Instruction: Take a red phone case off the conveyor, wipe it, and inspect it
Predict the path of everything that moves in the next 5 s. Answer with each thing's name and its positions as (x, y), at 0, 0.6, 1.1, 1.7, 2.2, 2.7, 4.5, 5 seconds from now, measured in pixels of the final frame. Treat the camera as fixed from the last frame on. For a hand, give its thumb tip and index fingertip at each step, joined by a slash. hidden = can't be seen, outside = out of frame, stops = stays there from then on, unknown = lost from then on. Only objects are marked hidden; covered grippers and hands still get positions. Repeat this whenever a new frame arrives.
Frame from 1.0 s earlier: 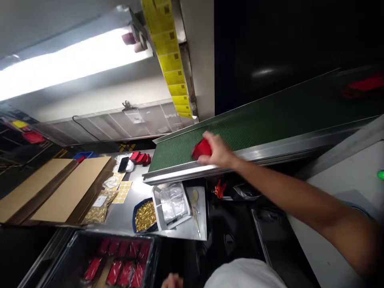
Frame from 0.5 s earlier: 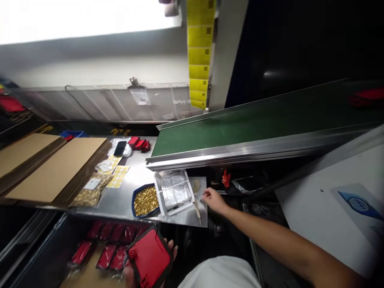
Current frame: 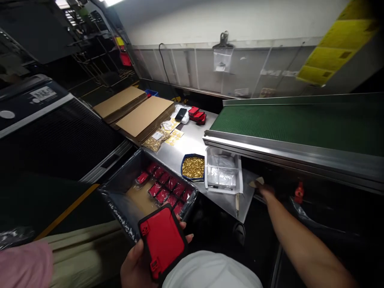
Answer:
red phone case with black edges: (163, 240) (174, 231) (170, 237) (176, 246) (172, 228) (161, 227) (177, 231) (190, 233)
cream-colored wiping pad: (246, 193) (218, 236) (168, 271) (183, 253) (224, 217) (234, 217) hidden hidden
left hand: (141, 236)/(165, 218) (150, 214)/(174, 201) (156, 221)/(176, 209) (158, 222)/(176, 207) (146, 218)/(171, 199) (152, 252)/(154, 197) (174, 257)/(165, 204) (196, 247)/(188, 208)

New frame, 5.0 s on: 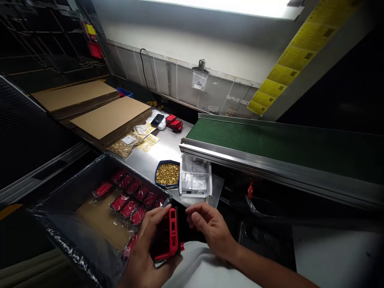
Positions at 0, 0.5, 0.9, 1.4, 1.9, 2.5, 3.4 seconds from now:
red phone case with black edges: (168, 235) (167, 251) (158, 261) (165, 246) (168, 243) (169, 242) (171, 240)
left hand: (173, 249)/(167, 211) (170, 269)/(170, 224) (171, 277)/(160, 229) (156, 265)/(158, 267) (163, 261)/(161, 268) (165, 260)/(163, 269) (166, 258)/(165, 266)
right hand: (192, 215)/(186, 214) (178, 244)/(175, 223) outside/(164, 226) outside/(171, 219) (164, 278)/(172, 218) (166, 273)/(173, 218) (168, 272)/(174, 216)

